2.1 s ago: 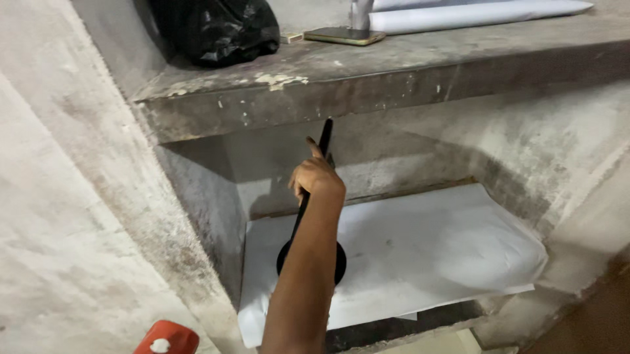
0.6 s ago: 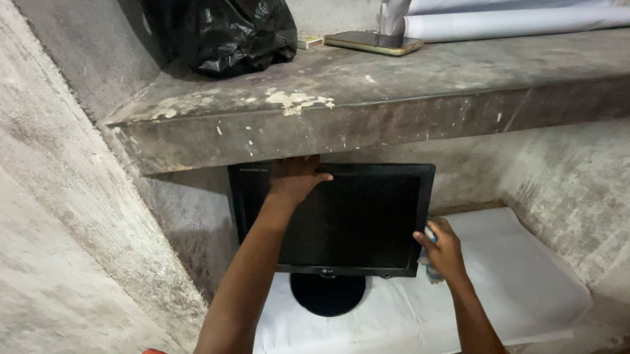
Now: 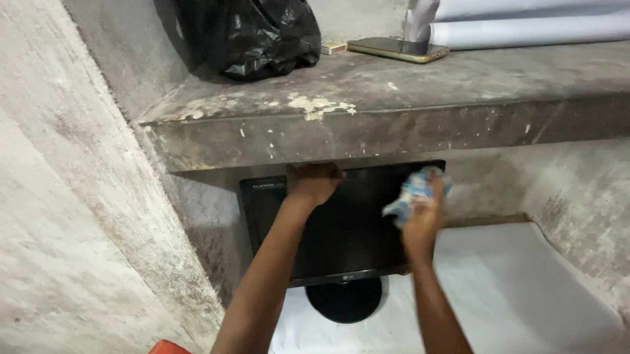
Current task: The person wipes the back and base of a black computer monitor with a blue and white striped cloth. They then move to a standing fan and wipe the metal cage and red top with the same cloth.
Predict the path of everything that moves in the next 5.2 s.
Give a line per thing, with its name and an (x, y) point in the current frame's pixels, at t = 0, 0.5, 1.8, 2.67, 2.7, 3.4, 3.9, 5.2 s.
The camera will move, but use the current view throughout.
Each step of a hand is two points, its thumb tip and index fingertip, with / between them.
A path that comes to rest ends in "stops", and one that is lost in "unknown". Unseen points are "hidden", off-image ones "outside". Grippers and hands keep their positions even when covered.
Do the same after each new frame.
black computer monitor: (343, 224) (345, 229) (178, 254) stops
blue and white striped cloth: (415, 195) (347, 214) (348, 301) outside outside outside outside outside
left hand: (344, 176)/(335, 175) (347, 176)/(334, 171) (253, 308)/(261, 286) outside outside outside outside outside
right hand: (421, 199)/(436, 180) (321, 228)/(309, 210) (345, 304)/(349, 291) outside outside outside outside outside

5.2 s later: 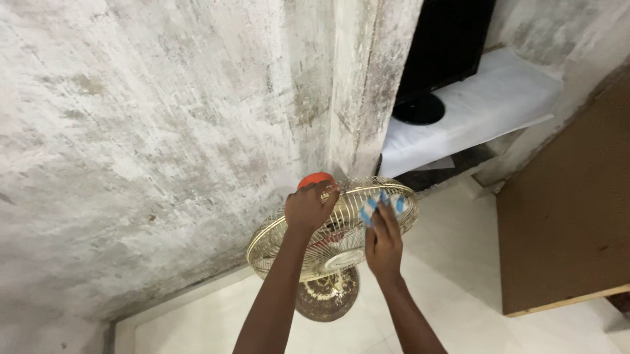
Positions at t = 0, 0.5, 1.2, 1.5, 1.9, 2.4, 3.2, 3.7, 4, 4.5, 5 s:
blue and white striped cloth: (382, 206) (388, 204) (401, 199) (388, 209) (390, 210) (384, 227) (404, 234) (395, 248) (401, 251) (407, 278) (400, 255)
left hand: (337, 190)/(331, 185) (340, 189)/(331, 186) (340, 194)/(326, 186) (358, 198)/(341, 180) (354, 185)/(346, 183) (354, 184)/(347, 182) (366, 210)/(358, 189) (382, 236)/(376, 228) (382, 263)/(375, 245) (383, 219)/(373, 216) (360, 252)/(361, 258)
right hand: (372, 225)/(374, 211) (373, 220)/(375, 210) (392, 210)/(396, 198) (368, 223)/(375, 210) (377, 223)/(379, 205) (371, 241)/(375, 229) (413, 223)/(414, 216) (413, 234)/(422, 227) (426, 240)/(434, 219) (449, 250)/(421, 237) (430, 241)/(436, 236)

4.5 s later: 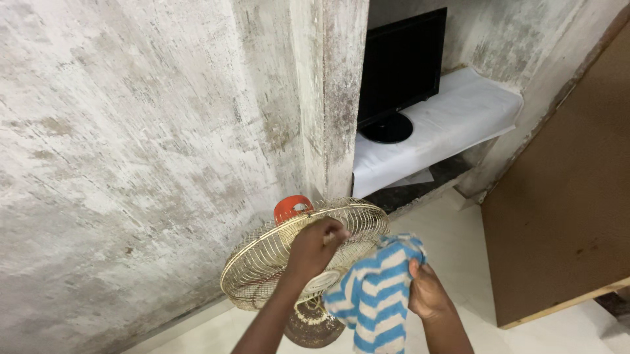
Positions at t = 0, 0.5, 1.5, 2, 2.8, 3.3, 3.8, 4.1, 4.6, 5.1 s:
blue and white striped cloth: (379, 293) (371, 271) (355, 259) (356, 218) (355, 225) (388, 249) (374, 229) (354, 232) (332, 250) (333, 261)
left hand: (350, 235)/(342, 233) (331, 270)/(334, 276) (348, 251)/(350, 248) (355, 197)/(348, 190) (352, 205)/(342, 205) (357, 209)/(337, 208) (358, 207)/(338, 207) (346, 211)/(338, 199) (318, 216)/(309, 202) (318, 216)/(308, 203)
right hand: (415, 262)/(391, 252) (398, 255)/(406, 249) (347, 289)/(368, 239) (358, 230)/(353, 209) (353, 243)/(358, 221) (387, 259)/(391, 249) (371, 242)/(383, 226) (354, 250)/(365, 223) (332, 269)/(327, 245) (329, 277)/(325, 255)

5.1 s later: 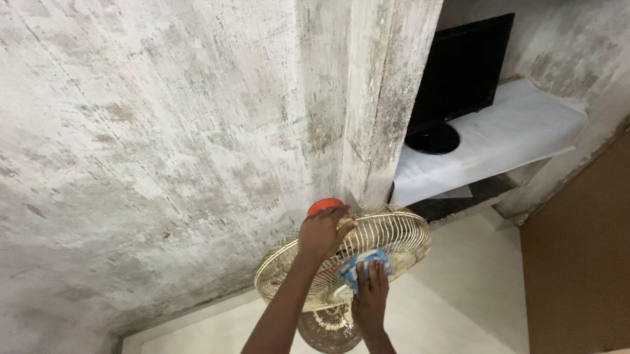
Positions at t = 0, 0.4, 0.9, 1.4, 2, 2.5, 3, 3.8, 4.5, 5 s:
blue and white striped cloth: (365, 267) (370, 234) (365, 247) (360, 268) (356, 266) (350, 254) (338, 240) (336, 274) (357, 237) (386, 244)
left hand: (357, 221)/(346, 206) (355, 220)/(346, 204) (357, 221)/(346, 205) (360, 223)/(345, 207) (341, 217)/(333, 215) (342, 218)/(336, 215) (335, 217)/(337, 214) (339, 217)/(336, 218) (331, 207)/(323, 219) (371, 221)/(359, 204)
right hand: (360, 283)/(358, 261) (361, 258)/(359, 230) (359, 264)/(357, 241) (358, 292)/(353, 265) (354, 285)/(346, 262) (342, 273)/(335, 253) (330, 259)/(317, 239) (331, 295)/(319, 273) (377, 237)/(371, 224) (379, 267)/(383, 241)

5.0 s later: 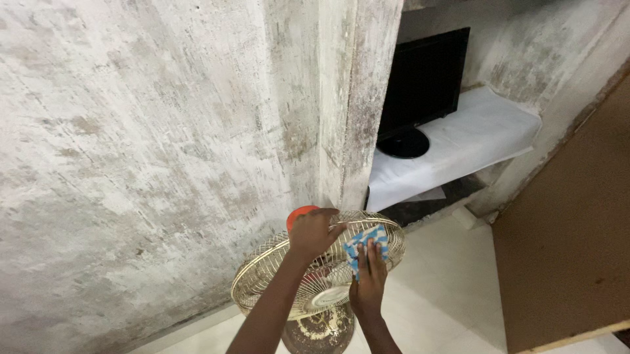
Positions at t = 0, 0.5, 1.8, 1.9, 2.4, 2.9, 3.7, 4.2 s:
blue and white striped cloth: (365, 247) (367, 252) (411, 263) (393, 248) (385, 255) (343, 264) (314, 263) (313, 267)
left hand: (349, 225)/(337, 208) (342, 214)/(335, 215) (339, 214)/(336, 214) (340, 215)/(337, 214) (338, 215)/(335, 214) (338, 216)/(336, 212) (335, 231)/(325, 216) (339, 226)/(325, 217)
right hand: (360, 270)/(362, 243) (357, 270)/(362, 246) (397, 272)/(406, 260) (391, 261)/(402, 247) (375, 267)/(388, 250) (339, 281)/(338, 257) (305, 285)/(290, 263) (288, 292)/(282, 273)

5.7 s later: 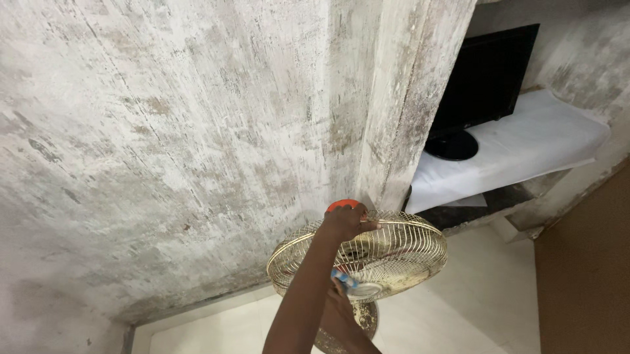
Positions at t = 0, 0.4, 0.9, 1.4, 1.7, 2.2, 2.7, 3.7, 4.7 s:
blue and white striped cloth: (343, 280) (347, 280) (409, 291) (402, 253) (475, 301) (430, 268) (432, 255) (435, 285) (433, 272)
left hand: (381, 225)/(363, 213) (380, 227)/(362, 213) (380, 226)/(364, 215) (381, 225)/(361, 216) (380, 224)/(363, 214) (427, 251)/(419, 225) (429, 244)/(415, 238) (434, 243)/(419, 240) (435, 242)/(422, 237)
right hand: (309, 309)/(306, 289) (323, 306)/(315, 294) (425, 295)/(417, 285) (398, 267)/(395, 245) (496, 301)/(497, 292) (418, 282)/(435, 268) (424, 264)/(436, 249) (440, 289)/(444, 279) (437, 272)/(436, 268)

